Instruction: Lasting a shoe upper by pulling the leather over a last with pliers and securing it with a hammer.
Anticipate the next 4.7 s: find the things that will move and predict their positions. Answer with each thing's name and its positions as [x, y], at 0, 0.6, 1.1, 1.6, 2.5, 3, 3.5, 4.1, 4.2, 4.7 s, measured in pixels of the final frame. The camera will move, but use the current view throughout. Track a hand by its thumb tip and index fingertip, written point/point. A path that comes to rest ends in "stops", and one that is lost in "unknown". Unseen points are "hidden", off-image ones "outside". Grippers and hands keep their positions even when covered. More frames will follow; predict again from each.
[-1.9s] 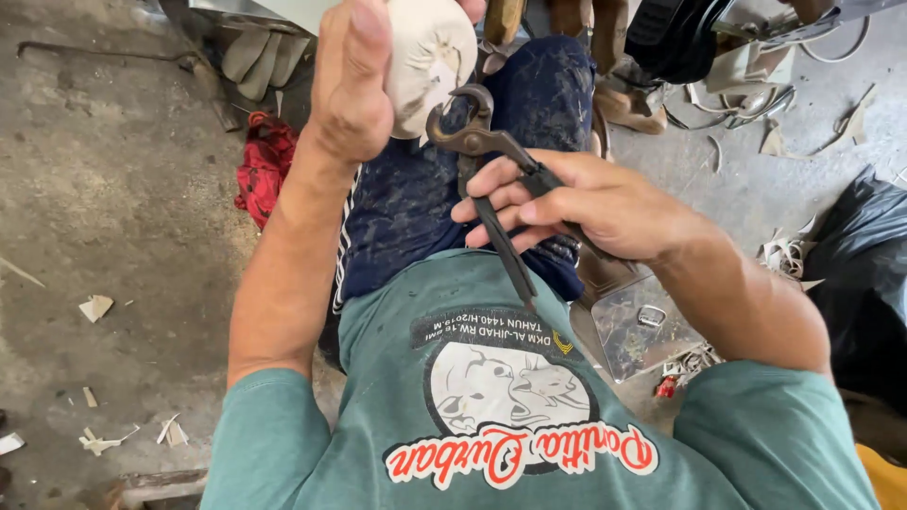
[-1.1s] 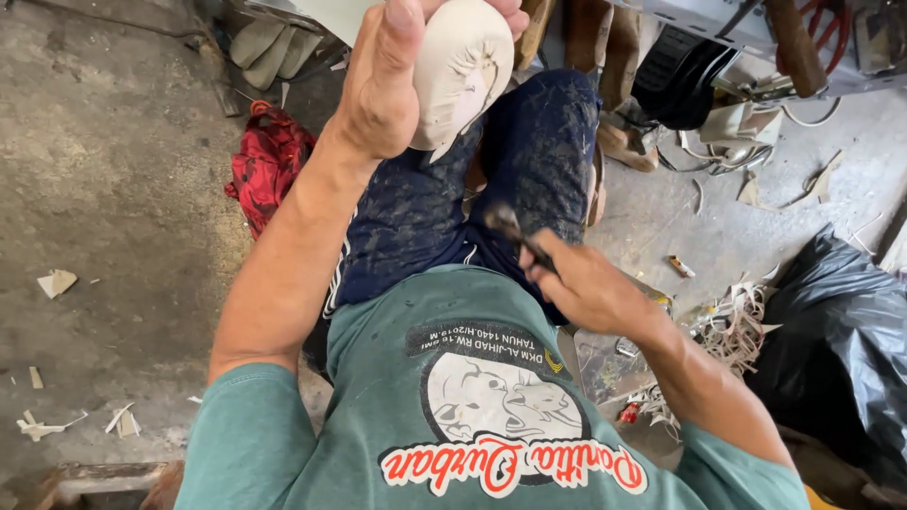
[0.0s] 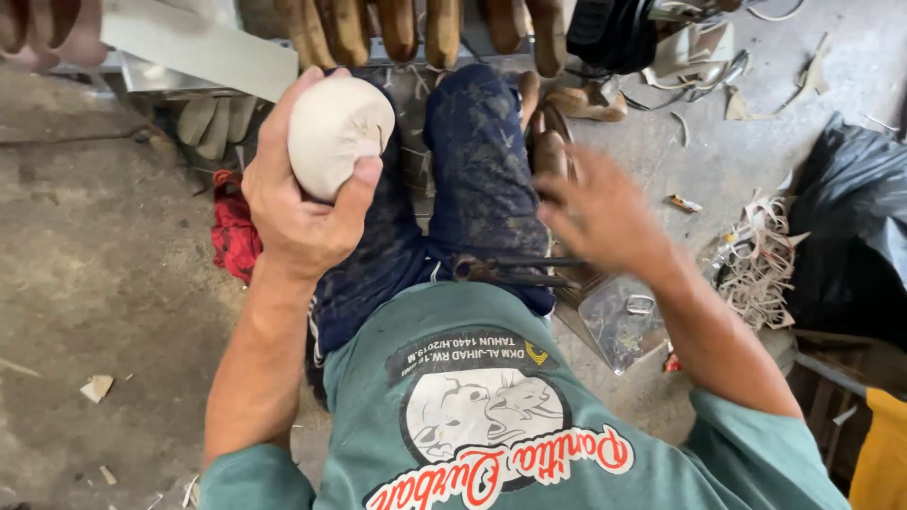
shoe with cream leather edging on a wooden last: [340, 136] [420, 164] [419, 166] [423, 166] [446, 177] [434, 207] [416, 207] [403, 208] [392, 223] [415, 195]
cobbler's hammer with wooden handle: hidden hidden [594, 157] [600, 155] [633, 137] [628, 306] [593, 239] [570, 193] [598, 182] [631, 194]
left hand: [371, 154]/[308, 81] [514, 171]/[487, 132] [515, 164]/[491, 136] [515, 165]/[490, 141] [501, 222]/[488, 166] [488, 247]/[473, 196] [458, 243]/[449, 195] [405, 266]/[402, 201] [412, 288]/[385, 213] [436, 269]/[438, 268]

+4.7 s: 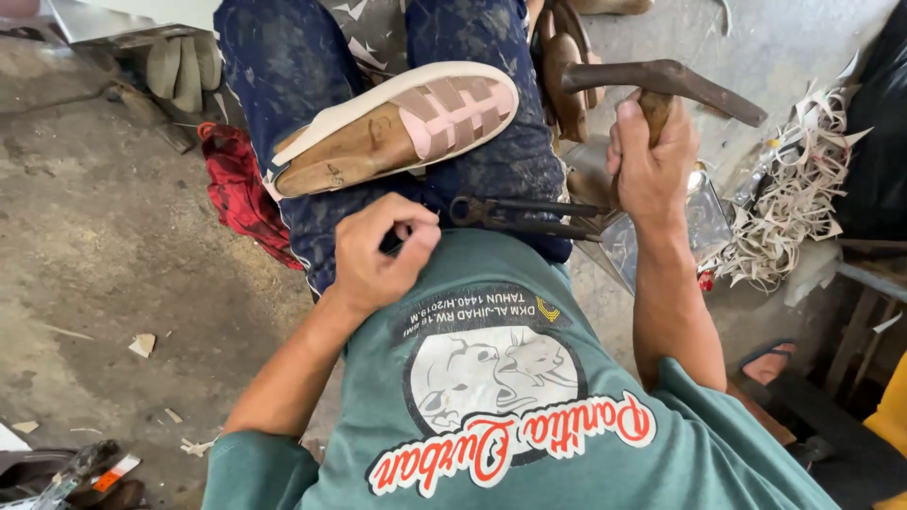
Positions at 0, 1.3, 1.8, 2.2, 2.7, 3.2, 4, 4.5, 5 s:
shoe with cream leather edging on a wooden last: [394, 132] [350, 81] [372, 106] [372, 100] [376, 108] [318, 114] [360, 117] [357, 112] [297, 98]
left hand: [429, 216]/[432, 215] [278, 76]/[356, 22] [296, 84]/[370, 48] [299, 86]/[367, 53] [303, 89]/[381, 51] [206, 118]/[305, 35] [269, 122]/[387, 61] [271, 120]/[382, 61] [235, 71]/[204, 46]

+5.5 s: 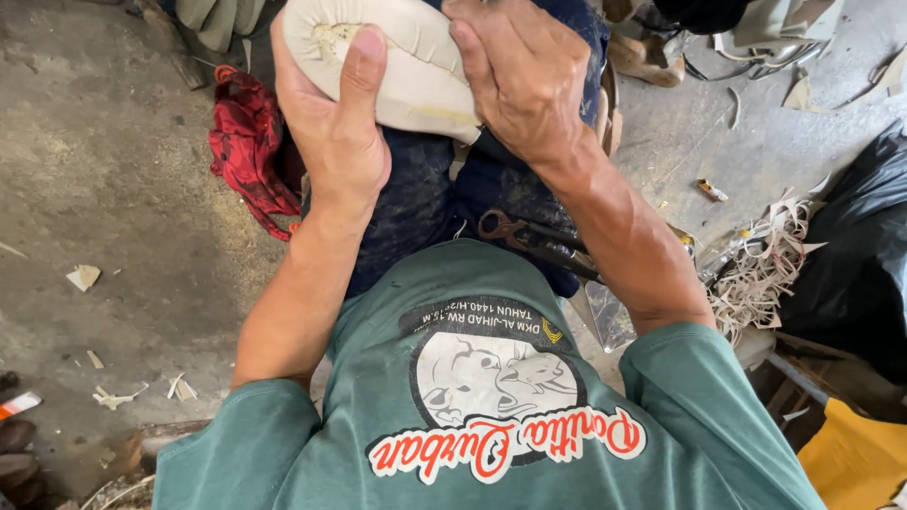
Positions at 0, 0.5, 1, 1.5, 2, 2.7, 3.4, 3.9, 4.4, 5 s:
shoe with cream leather edging on a wooden last: [411, 74] [427, 125] [453, 147] [465, 144] [465, 135] [450, 121] [467, 120] [457, 130] [451, 147] [451, 144]
black-handled metal pliers: [539, 242] [551, 248] [498, 223] [523, 209] [513, 207] [667, 245] [529, 187] [506, 220] [517, 234] [498, 233]
left hand: [369, 39]/outside [398, 160]/[370, 102] [429, 175]/[415, 124] [436, 173]/[421, 124] [435, 148]/[428, 104] [407, 127]/[396, 90] [446, 152]/[433, 104] [439, 166]/[420, 122] [436, 193]/[419, 145] [426, 182]/[416, 137]
right hand: [454, 40]/[454, 3] [557, 249]/[558, 234] [492, 233]/[477, 186] [522, 217]/[528, 228] [504, 221]/[488, 189] [631, 242]/[613, 242] [523, 203]/[533, 210] [524, 235]/[504, 184] [523, 254]/[527, 223] [532, 232]/[498, 188]

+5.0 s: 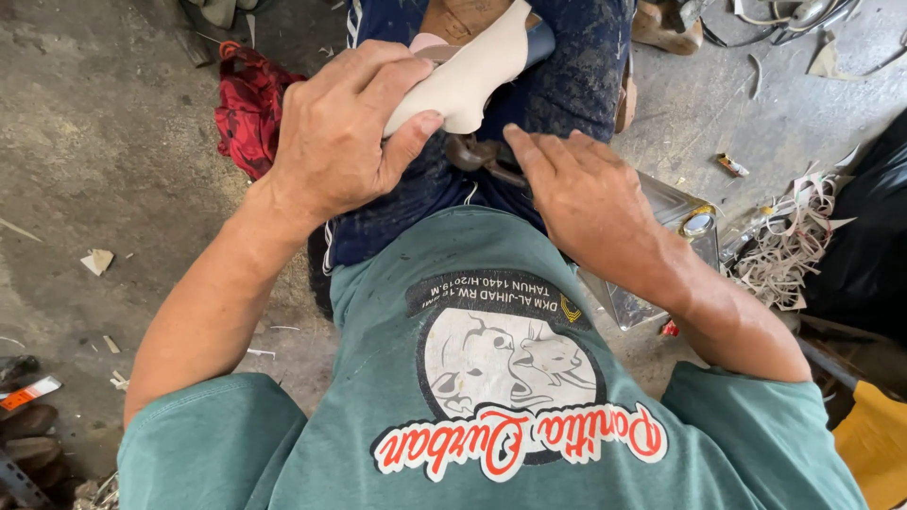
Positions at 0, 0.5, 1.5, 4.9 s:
shoe with cream leather edging on a wooden last: [461, 71] [459, 88] [468, 52] hidden
black-handled metal pliers: [513, 173] [514, 191] [503, 145] [539, 102]
left hand: [434, 114]/[423, 64] [432, 136]/[417, 81] [426, 95]/[429, 30] unknown
right hand: [548, 179]/[511, 131] [546, 222]/[519, 173] [499, 166]/[493, 154] [523, 113]/[539, 137]

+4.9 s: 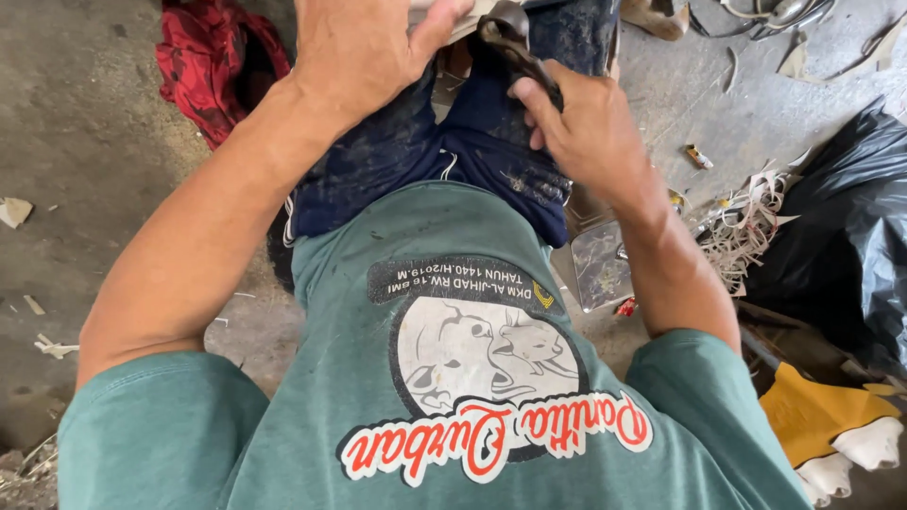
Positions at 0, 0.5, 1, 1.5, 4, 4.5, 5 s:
shoe with cream leather edging on a wooden last: hidden hidden outside [437, 3] outside stops
black-handled metal pliers: [533, 74] [529, 76] [506, 45] [489, 87] [507, 63] [495, 75] [494, 77]
right hand: [516, 84]/[529, 112] [512, 107]/[515, 76] [508, 75]/[521, 14] [466, 120]/[464, 70] [490, 86]/[495, 74] [485, 103]/[481, 78] [489, 91]/[490, 81]

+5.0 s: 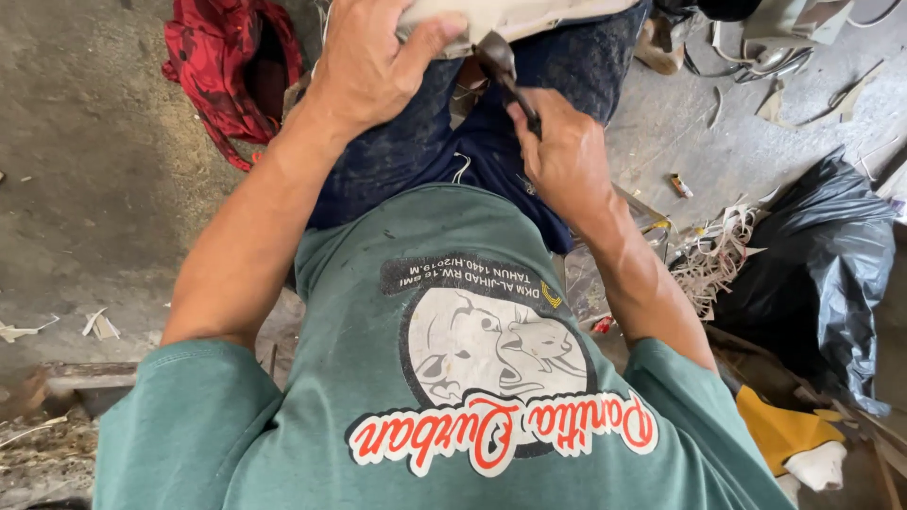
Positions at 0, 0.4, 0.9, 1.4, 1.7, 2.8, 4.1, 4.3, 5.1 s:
shoe with cream leather edging on a wooden last: [507, 14] [509, 32] [532, 18] [493, 50] [494, 44] [455, 17] [453, 19] [464, 30] [519, 45]
black-handled metal pliers: [520, 99] [529, 104] [521, 117] [564, 217] stops
cobbler's hammer with wooden handle: hidden hidden hidden hidden hidden [634, 32] [595, 25] [594, 61] [740, 135]
left hand: [459, 27]/[419, 42] [478, 40]/[441, 30] [500, 49]/outside [471, 35]/[446, 10] [477, 22]/[446, 13] outside outside outside [662, 142]/outside
right hand: [523, 111]/[524, 102] [528, 117]/[532, 99] [510, 123]/[518, 140] [767, 80]/[762, 41] outside [550, 35]/[542, 56] [576, 40]/[570, 69] [576, 62]/[565, 94] [715, 128]/[692, 146]

